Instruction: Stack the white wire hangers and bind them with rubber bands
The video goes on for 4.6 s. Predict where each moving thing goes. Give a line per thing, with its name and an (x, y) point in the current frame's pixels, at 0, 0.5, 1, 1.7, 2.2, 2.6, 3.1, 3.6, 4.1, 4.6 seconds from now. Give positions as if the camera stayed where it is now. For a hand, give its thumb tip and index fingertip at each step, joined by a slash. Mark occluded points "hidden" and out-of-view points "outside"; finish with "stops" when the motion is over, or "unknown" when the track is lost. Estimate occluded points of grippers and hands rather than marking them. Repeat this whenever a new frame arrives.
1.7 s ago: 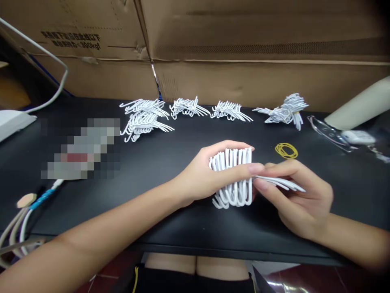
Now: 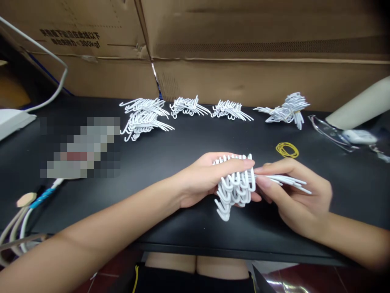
bundle of white wire hangers: (239, 183) (237, 182) (237, 183) (228, 172) (228, 172) (226, 171) stops
yellow rubber band: hidden hidden hidden hidden hidden hidden hidden hidden (286, 147) (291, 135)
left hand: (266, 161)/(263, 170) (263, 161)/(259, 171) (259, 162)/(256, 169) (245, 155)/(241, 159) (245, 154)/(241, 158) (244, 154)/(239, 158) stops
right hand: (257, 183)/(254, 177) (257, 185)/(254, 173) (380, 133)/(313, 129) (291, 148)/(292, 148) (288, 148)/(289, 147) (289, 147)/(290, 148) (286, 146)/(289, 148) (287, 146)/(289, 148) (284, 148)/(283, 147) (300, 129)/(299, 133)

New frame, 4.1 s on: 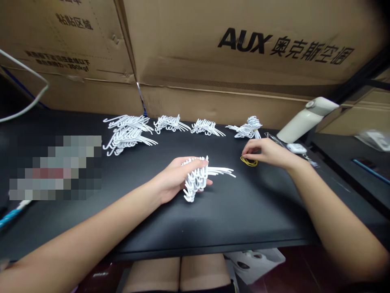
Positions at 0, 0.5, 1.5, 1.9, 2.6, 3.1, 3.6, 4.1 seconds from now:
bundle of white wire hangers: (199, 176) (198, 176) (196, 173) (196, 173) (194, 175) (191, 166) (186, 160) (189, 164)
yellow rubber band: (246, 157) (245, 149) (223, 159) (232, 156) (206, 177) (200, 163) (194, 170) (200, 164)
left hand: (211, 163)/(209, 166) (210, 162)/(207, 165) (204, 159)/(205, 161) (205, 159)/(206, 161) (208, 162)/(207, 163) (195, 150)/(198, 154) (189, 146)/(191, 148) (190, 148)/(192, 151)
right hand: (243, 158)/(244, 158) (248, 145)/(250, 147) (229, 152)/(227, 155) (232, 170)/(236, 150) (201, 189)/(215, 168) (203, 170)/(204, 170) (200, 184)/(195, 184) (203, 174)/(201, 170)

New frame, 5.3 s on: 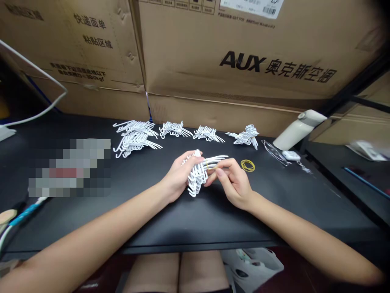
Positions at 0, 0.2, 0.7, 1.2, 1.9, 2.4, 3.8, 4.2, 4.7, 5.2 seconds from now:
bundle of white wire hangers: (199, 172) (199, 172) (196, 173) (199, 186) (202, 177) (202, 180) (206, 174) (213, 178) (215, 182) (213, 178)
yellow rubber band: (211, 166) (211, 169) (215, 173) (221, 174) (217, 170) (215, 173) (220, 167) (217, 165) hidden hidden
left hand: (205, 158)/(203, 155) (208, 161)/(204, 156) (205, 159)/(205, 156) (216, 176)/(214, 176) (218, 174)/(213, 166) (218, 178)/(214, 168) (216, 185)/(209, 155) (214, 192)/(215, 184) (220, 198)/(214, 183) (219, 194)/(210, 173)
right hand: (217, 173)/(216, 171) (217, 176)/(214, 173) (230, 173)/(228, 171) (232, 166)/(230, 167) (228, 155)/(224, 158) (220, 171)/(219, 160) (212, 186)/(211, 149) (207, 196)/(203, 158) (205, 188)/(204, 182) (211, 188)/(204, 177)

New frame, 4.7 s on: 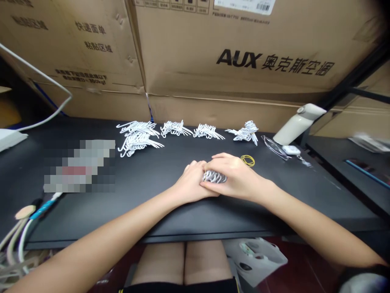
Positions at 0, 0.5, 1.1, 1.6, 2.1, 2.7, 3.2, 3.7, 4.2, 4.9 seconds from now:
bundle of white wire hangers: (213, 177) (212, 173) (203, 162) (200, 165) (197, 160) (212, 158) (210, 160) (212, 159) (212, 159) (263, 123)
left hand: (219, 191)/(214, 178) (218, 188)/(209, 169) (218, 169)/(213, 164) (204, 147)/(208, 156) (201, 146)/(201, 151) (205, 162)/(208, 140) (209, 162)/(204, 146) (203, 158)/(205, 155) (205, 159)/(205, 157) (188, 138)/(190, 145)
right hand: (204, 182)/(203, 177) (209, 182)/(203, 172) (219, 156)/(219, 154) (211, 168)/(209, 164) (209, 166)/(210, 164) (213, 154)/(210, 151) (214, 149)/(204, 150) (217, 148)/(206, 150) (216, 148)/(206, 150) (256, 127)/(266, 120)

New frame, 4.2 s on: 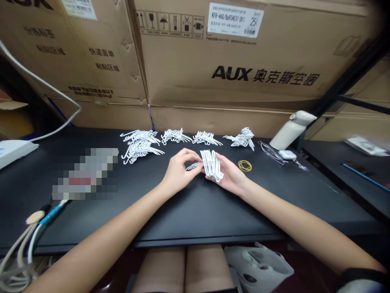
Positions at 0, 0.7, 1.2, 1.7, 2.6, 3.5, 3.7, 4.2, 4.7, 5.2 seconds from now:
bundle of white wire hangers: (210, 165) (260, 130) (251, 144) (258, 150) (256, 164) stops
stack of white wire hangers: (205, 138) (205, 138) (205, 138) (205, 138) (199, 138) (179, 154) (176, 155) (181, 154) stops
single white wire hanger: hidden hidden hidden hidden hidden hidden hidden (197, 157) (194, 152) (211, 138)
left hand: (203, 165)/(203, 163) (188, 146)/(189, 152) (188, 147)/(188, 153) (195, 159)/(194, 163) (206, 178)/(202, 179) (167, 141)/(167, 139) (169, 144)/(173, 141) (177, 152)/(183, 149) (187, 164)/(188, 153) (188, 160)/(189, 148)
right hand: (214, 154)/(204, 157) (251, 134)/(261, 127) (241, 149)/(249, 143) (230, 145)/(231, 140) (191, 141)/(198, 130) (173, 158)/(174, 148) (172, 162)/(169, 148) (197, 155)/(197, 155) (203, 156)/(201, 158) (220, 148)/(216, 149)

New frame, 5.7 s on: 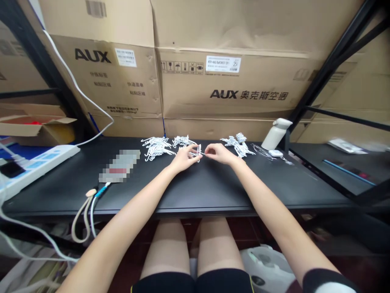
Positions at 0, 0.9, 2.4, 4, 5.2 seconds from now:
pile of yellow rubber bands: (239, 162) (239, 162) (228, 161) (230, 156) (230, 156)

